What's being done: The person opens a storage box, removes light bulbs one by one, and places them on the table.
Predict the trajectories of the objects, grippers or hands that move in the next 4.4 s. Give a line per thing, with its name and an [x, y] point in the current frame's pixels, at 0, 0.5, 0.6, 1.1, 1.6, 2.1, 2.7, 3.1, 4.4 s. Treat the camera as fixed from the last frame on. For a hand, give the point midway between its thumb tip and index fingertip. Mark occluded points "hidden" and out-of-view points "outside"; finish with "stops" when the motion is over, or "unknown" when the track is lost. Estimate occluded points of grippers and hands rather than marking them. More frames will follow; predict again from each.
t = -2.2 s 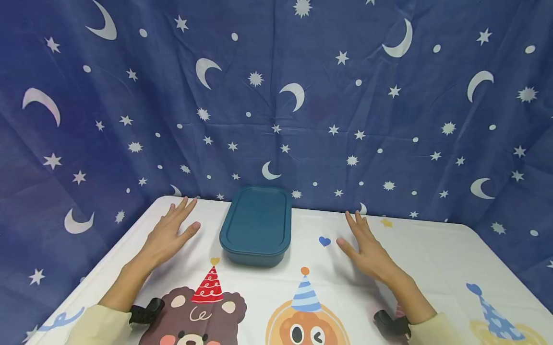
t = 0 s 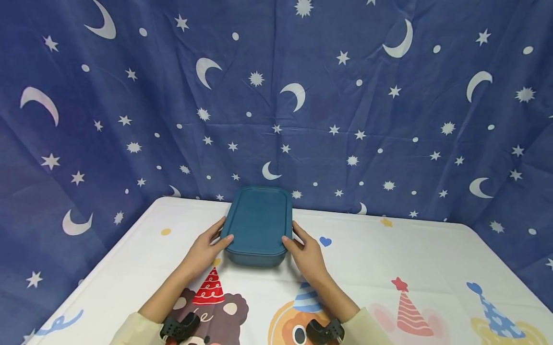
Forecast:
teal box lid: [257, 219] [258, 219] [257, 219] [257, 219] [256, 213] [245, 205] [223, 200] [207, 200] [174, 221]
left hand: [229, 225] [229, 230] [229, 230] [228, 230] [225, 221] [211, 211] [187, 203] [168, 202] [139, 224]
right hand: [287, 228] [285, 233] [284, 234] [284, 234] [282, 226] [271, 219] [249, 214] [232, 214] [191, 232]

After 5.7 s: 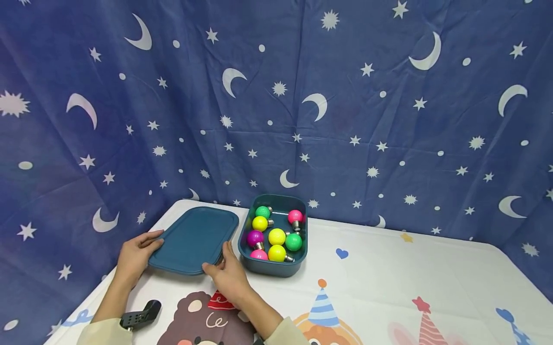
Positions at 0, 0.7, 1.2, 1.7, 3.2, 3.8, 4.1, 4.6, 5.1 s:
left hand: [163, 234] [163, 240] [162, 239] [157, 224] [245, 219] [253, 228] stops
right hand: [214, 252] [213, 252] [208, 254] [201, 256] [280, 215] [281, 223] [281, 226] [278, 232] [274, 234]

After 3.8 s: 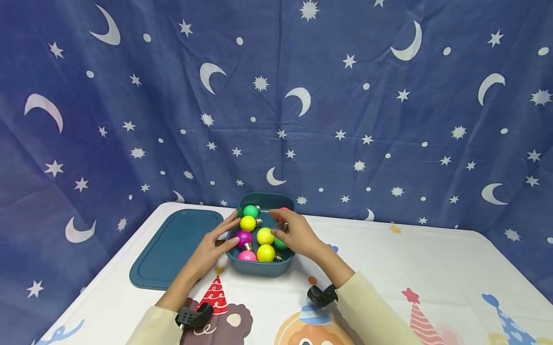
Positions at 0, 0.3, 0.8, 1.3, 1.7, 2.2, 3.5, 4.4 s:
yellow light bulb: [265, 237] [265, 237] [265, 237] [264, 236] [263, 237] [262, 238] [279, 223] [297, 213]
right hand: [269, 222] [268, 225] [266, 231] [262, 234] [261, 237] [259, 239] [274, 224] [294, 213]

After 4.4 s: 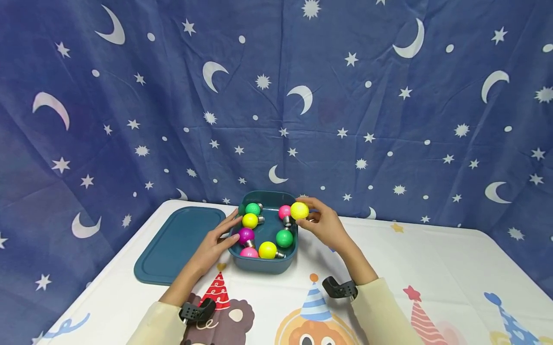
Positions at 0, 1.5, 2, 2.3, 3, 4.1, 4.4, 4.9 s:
yellow light bulb: [299, 211] [320, 224] [320, 224] [320, 224] [319, 224] [306, 224] [308, 224] [315, 225]
right hand: [296, 211] [317, 221] [317, 220] [317, 220] [318, 219] [308, 221] [308, 221] [314, 222]

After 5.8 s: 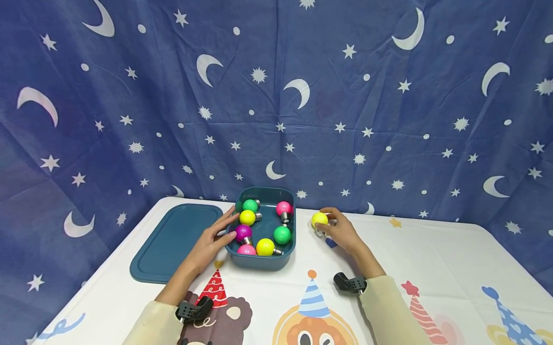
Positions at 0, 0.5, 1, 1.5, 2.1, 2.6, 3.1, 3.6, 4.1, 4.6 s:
green light bulb: [282, 235] [282, 235] [282, 235] [282, 235] [282, 235] [276, 232] [262, 220] stops
right hand: [318, 217] [317, 218] [316, 216] [323, 204] [279, 208] [272, 218] [265, 219] [262, 221] [256, 223] [257, 222]

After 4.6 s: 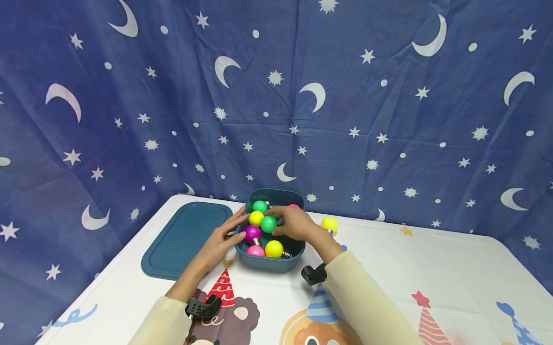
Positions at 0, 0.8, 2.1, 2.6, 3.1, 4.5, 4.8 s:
green light bulb: [269, 224] [304, 209] [352, 227] [348, 228] [350, 229] [350, 229] [355, 229]
right hand: [267, 224] [304, 209] [351, 225] stops

